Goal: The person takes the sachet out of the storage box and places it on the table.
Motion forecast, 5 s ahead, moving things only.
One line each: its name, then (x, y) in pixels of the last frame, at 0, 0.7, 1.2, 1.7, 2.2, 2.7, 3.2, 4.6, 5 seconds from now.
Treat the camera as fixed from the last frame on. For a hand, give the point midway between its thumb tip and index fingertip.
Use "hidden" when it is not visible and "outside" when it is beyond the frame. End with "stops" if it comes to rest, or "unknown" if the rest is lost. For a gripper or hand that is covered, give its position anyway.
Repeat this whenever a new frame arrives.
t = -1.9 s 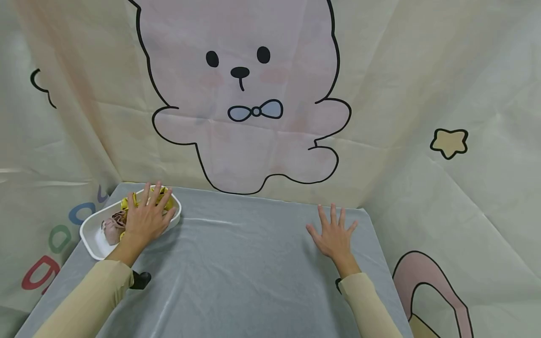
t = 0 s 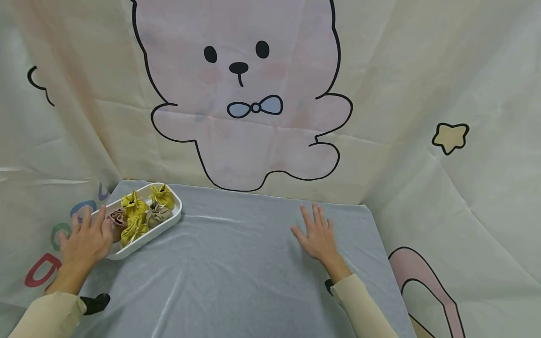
white oval storage tray: (132, 222) (132, 222) (132, 222) (131, 221) (132, 221) (135, 219) (142, 218) (198, 225) (212, 227)
beige sachet: (157, 216) (157, 216) (157, 216) (157, 216) (157, 216) (159, 214) (167, 211) (218, 224) (231, 228)
yellow sachet: (162, 197) (162, 197) (162, 197) (162, 197) (162, 197) (164, 195) (170, 194) (225, 207) (239, 213)
yellow sachet: (134, 229) (134, 229) (134, 229) (134, 229) (134, 229) (137, 226) (144, 224) (195, 233) (207, 236)
yellow sachet: (134, 206) (134, 206) (134, 206) (134, 206) (134, 206) (136, 204) (144, 203) (200, 211) (215, 213)
pink sachet: (117, 223) (117, 223) (117, 223) (117, 223) (117, 223) (117, 223) (125, 221) (181, 223) (195, 223)
left hand: (106, 214) (103, 233) (96, 236) (94, 239) (91, 238) (93, 235) (102, 232) (160, 228) (175, 228)
right hand: (300, 218) (300, 220) (300, 222) (300, 224) (296, 224) (288, 221) (275, 220) (256, 221) (254, 224)

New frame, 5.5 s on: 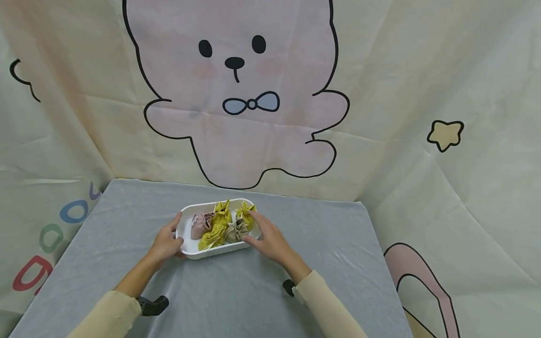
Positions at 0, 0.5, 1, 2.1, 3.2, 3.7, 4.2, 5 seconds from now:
beige sachet: (237, 232) (236, 235) (235, 235) (235, 236) (234, 237) (243, 228) (262, 223) (287, 234)
left hand: (182, 228) (182, 230) (187, 227) (192, 241) unknown
right hand: (248, 225) (245, 228) (243, 230) (238, 230) (240, 229) (252, 219) (272, 211) (298, 224)

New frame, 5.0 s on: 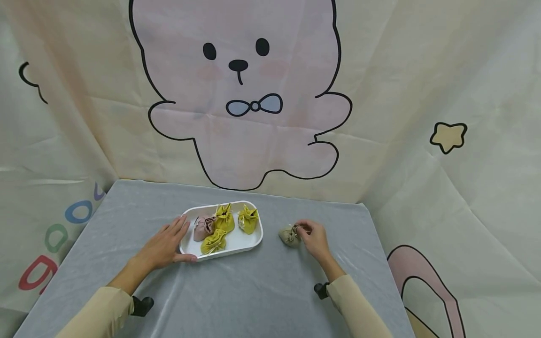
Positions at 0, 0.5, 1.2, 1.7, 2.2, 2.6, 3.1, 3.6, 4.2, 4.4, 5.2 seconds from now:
yellow sachet: (248, 220) (248, 220) (248, 220) (248, 220) (247, 219) (245, 220) (244, 221) (243, 224) (246, 222) (249, 218) (272, 209)
right hand: (300, 226) (301, 225) (276, 208) (256, 211) (253, 213) (251, 215) (249, 219) (249, 216) (253, 212) (257, 208) (280, 199)

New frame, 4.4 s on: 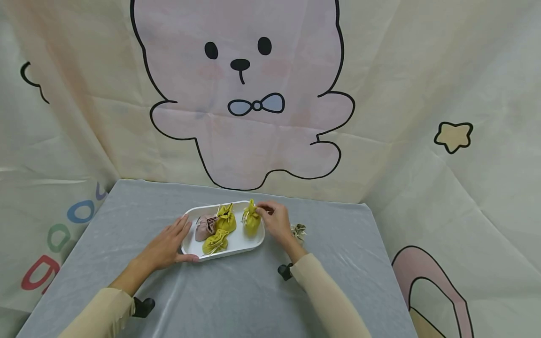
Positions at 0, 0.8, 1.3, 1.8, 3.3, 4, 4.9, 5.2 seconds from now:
yellow sachet: (251, 219) (274, 209) (280, 216) stops
right hand: (259, 208) (282, 200) (289, 208) (290, 212) (226, 230) (217, 240) (219, 237) (222, 232)

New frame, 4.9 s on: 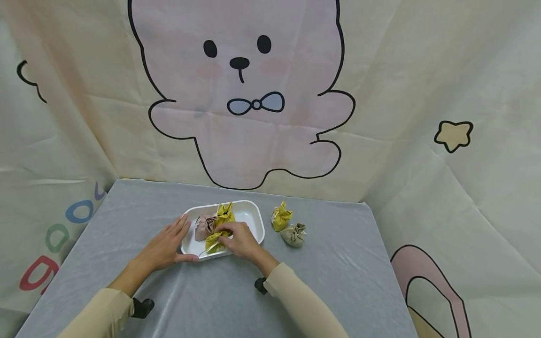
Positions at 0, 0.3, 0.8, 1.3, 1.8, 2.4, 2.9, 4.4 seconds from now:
yellow sachet: (216, 241) (219, 237) (234, 226) (261, 222) (277, 230) (277, 242) (276, 244) (277, 238)
right hand: (218, 237) (221, 232) (240, 218) (267, 214) (284, 221) (284, 234) (284, 237) (234, 211)

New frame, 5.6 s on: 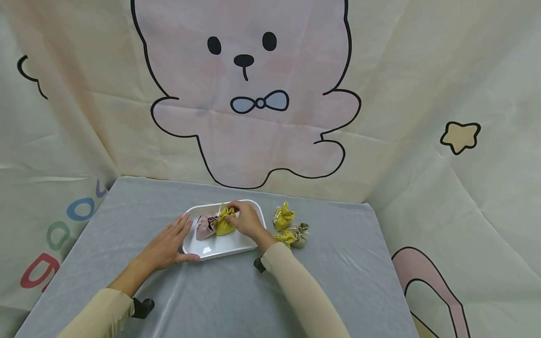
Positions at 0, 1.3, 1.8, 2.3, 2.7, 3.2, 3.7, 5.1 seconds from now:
yellow sachet: (226, 222) (230, 218) (241, 211) (258, 205) (282, 200) (302, 200) (310, 207) (306, 219)
right hand: (229, 213) (234, 210) (245, 203) (267, 197) (292, 191) (315, 193) (322, 200) (313, 212)

